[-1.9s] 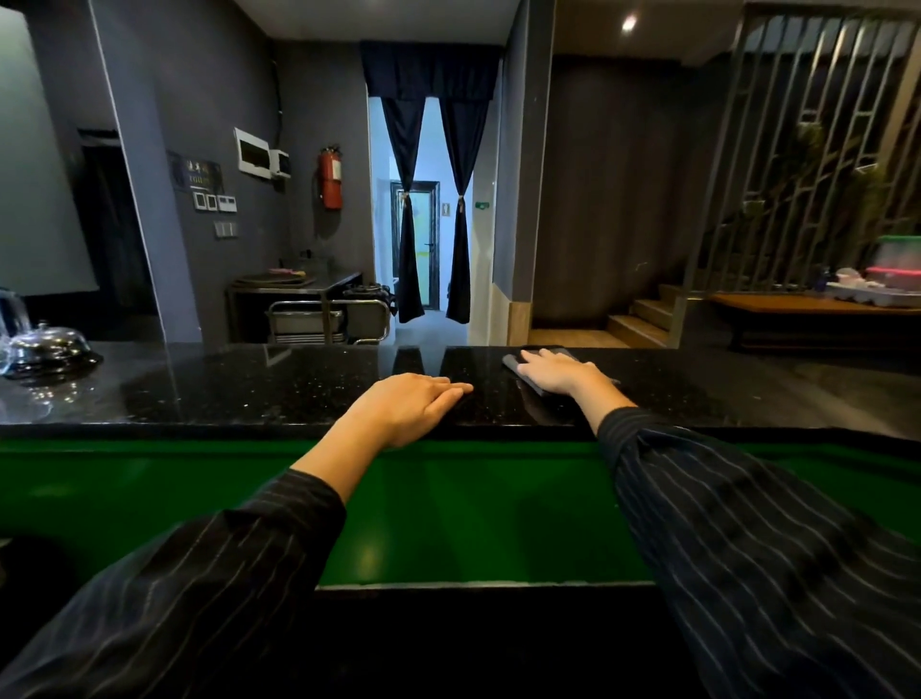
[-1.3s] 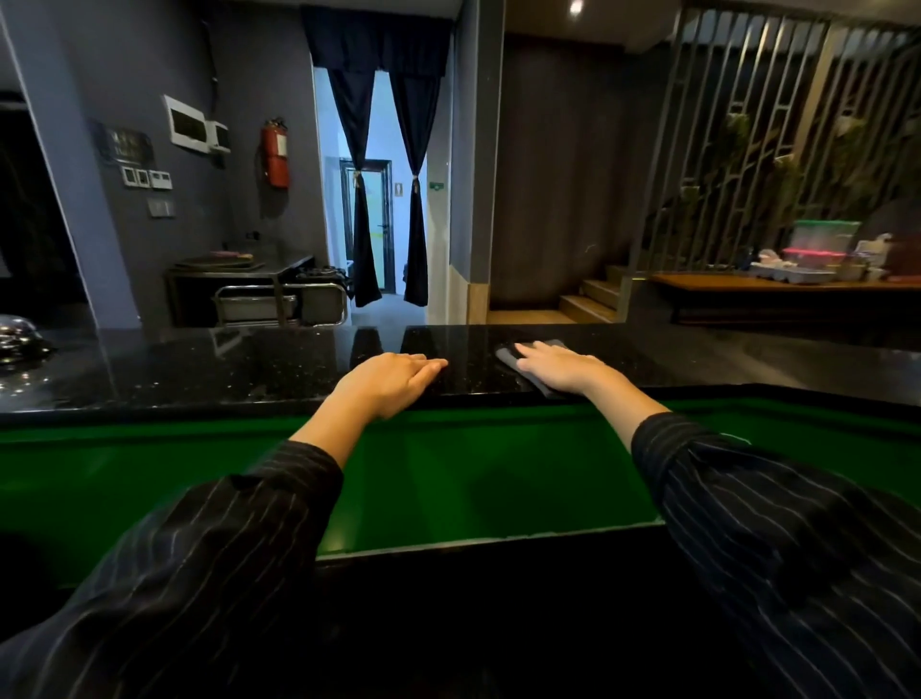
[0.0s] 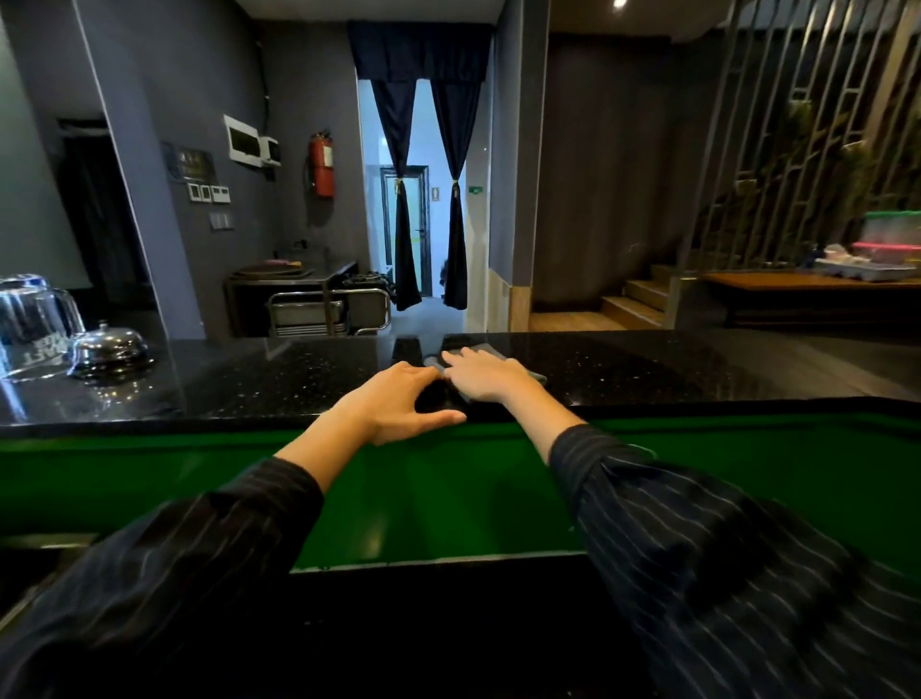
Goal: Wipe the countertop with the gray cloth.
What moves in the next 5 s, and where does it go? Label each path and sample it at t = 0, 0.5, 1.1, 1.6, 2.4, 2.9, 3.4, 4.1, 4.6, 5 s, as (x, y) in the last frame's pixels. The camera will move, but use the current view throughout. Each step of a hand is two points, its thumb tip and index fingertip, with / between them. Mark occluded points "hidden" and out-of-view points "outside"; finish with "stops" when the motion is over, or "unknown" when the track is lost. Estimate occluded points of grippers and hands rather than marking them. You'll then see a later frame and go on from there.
gray cloth: (478, 368) (533, 355) (533, 359) (431, 344) (402, 343) (479, 351) (437, 379) (388, 375) (418, 374) (297, 374)
left hand: (468, 417)/(450, 380) (431, 423)/(420, 371) (428, 422)/(416, 367) (425, 419)/(414, 369) (421, 420)/(417, 376) (424, 424)/(414, 372) (422, 423)/(417, 383) (293, 432)/(298, 396) (258, 468)/(271, 398) (251, 477)/(266, 395)
right hand: (452, 380)/(445, 354) (505, 356)/(508, 337) (515, 352)/(514, 340) (404, 346)/(415, 331) (374, 347)/(385, 333) (465, 350)/(466, 336) (419, 385)/(410, 362) (337, 374)/(363, 358) (388, 368)/(392, 352) (258, 379)/(266, 361)

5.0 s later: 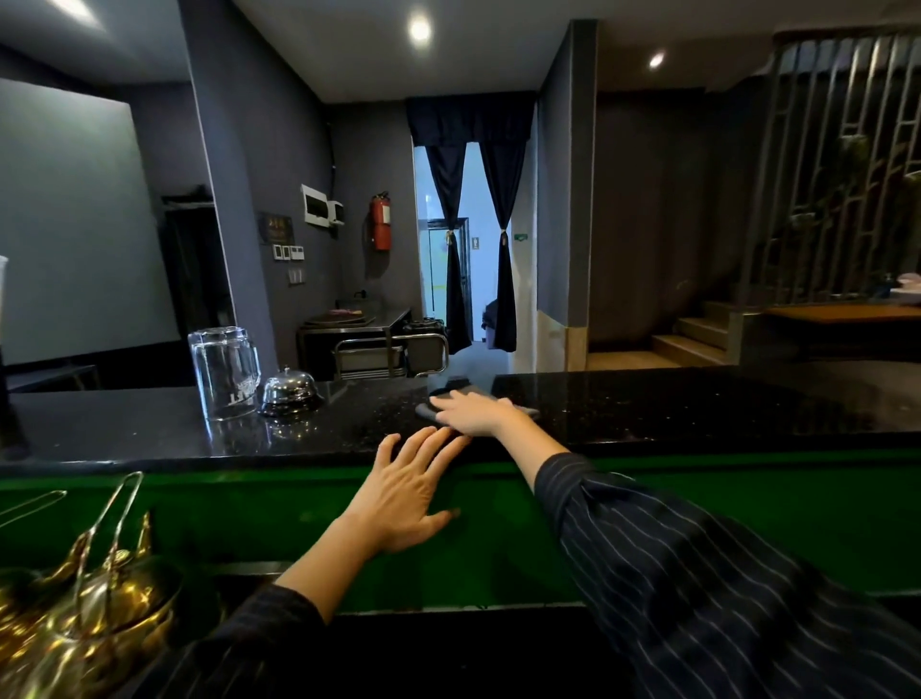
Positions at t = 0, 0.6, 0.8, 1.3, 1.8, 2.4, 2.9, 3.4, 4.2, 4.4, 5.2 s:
gray cloth: (466, 409) (520, 378) (436, 386) (415, 392) (476, 395) (413, 408) (382, 427) (542, 412) (509, 425) (619, 420) (747, 388)
left hand: (458, 505)/(466, 428) (430, 496)/(429, 434) (429, 495)/(427, 434) (430, 506)/(428, 436) (315, 515)/(311, 430) (302, 513)/(309, 431) (290, 516)/(304, 429) (306, 514)/(309, 430) (460, 451)/(442, 416) (561, 433)/(539, 406) (627, 409)/(616, 397)
right hand: (438, 414)/(433, 398) (497, 378)/(507, 367) (411, 386)/(420, 376) (390, 394)/(395, 382) (435, 394)/(452, 383) (392, 411)/(397, 398) (348, 431)/(350, 416) (489, 411)/(523, 390) (474, 431)/(471, 406) (585, 418)/(576, 398) (711, 383)/(711, 370)

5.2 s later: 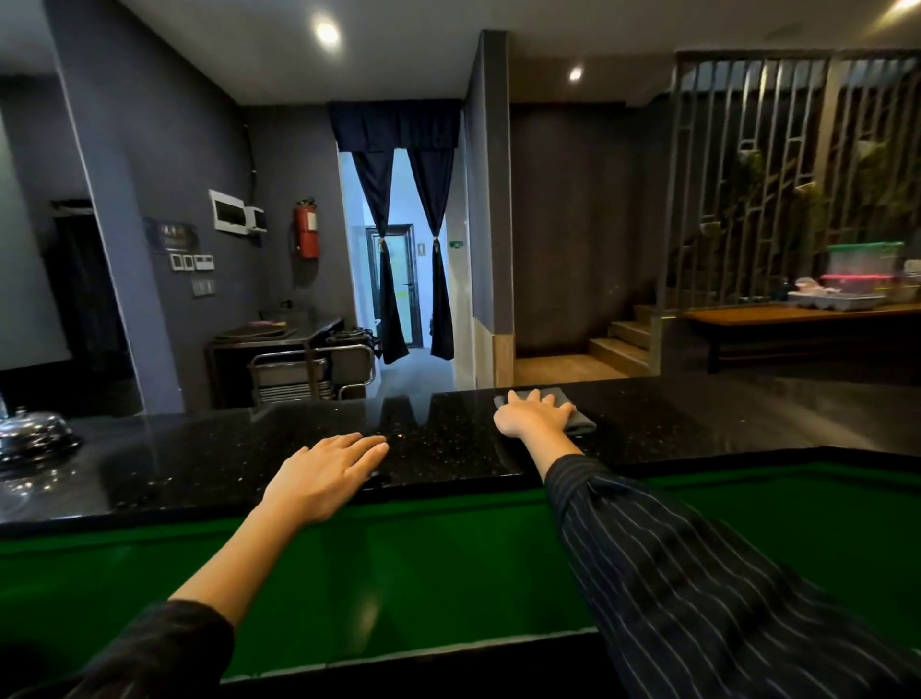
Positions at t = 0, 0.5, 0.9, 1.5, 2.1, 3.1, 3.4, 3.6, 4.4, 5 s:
gray cloth: (544, 412) (416, 420) (366, 451) (251, 453) (183, 452) (157, 442) (150, 459) (106, 486) (256, 469) (462, 442)
left hand: (379, 448)/(387, 432) (372, 439)/(356, 414) (431, 430)/(411, 446) (306, 447)/(285, 433) (223, 451)/(232, 436) (195, 444)/(203, 426) (193, 459)/(204, 441) (132, 486)/(161, 464) (292, 476)/(314, 454) (512, 444)/(504, 432)
right hand: (505, 410)/(517, 393) (368, 425)/(382, 409) (461, 425)/(454, 417) (436, 429)/(448, 435) (299, 453)/(316, 447) (303, 453)/(312, 453) (304, 450)/(312, 449) (303, 455)/(311, 455) (328, 442)/(338, 431) (568, 421)/(562, 417)

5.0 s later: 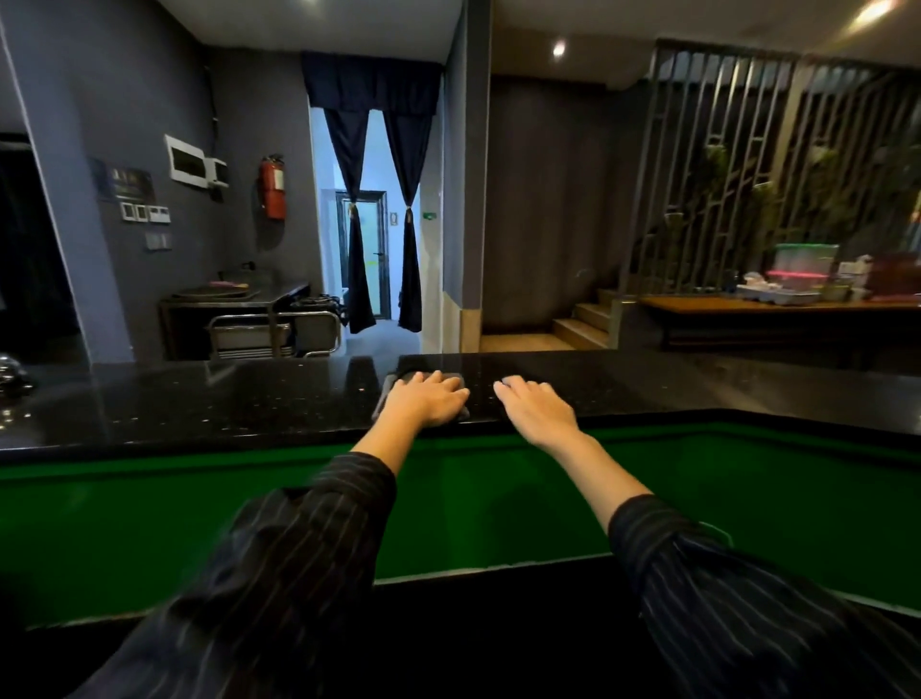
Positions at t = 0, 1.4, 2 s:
gray cloth: (422, 396) (58, 401) outside
left hand: (466, 398)/(461, 390) outside outside
right hand: (517, 380)/(513, 377) (125, 383)/(142, 387) outside

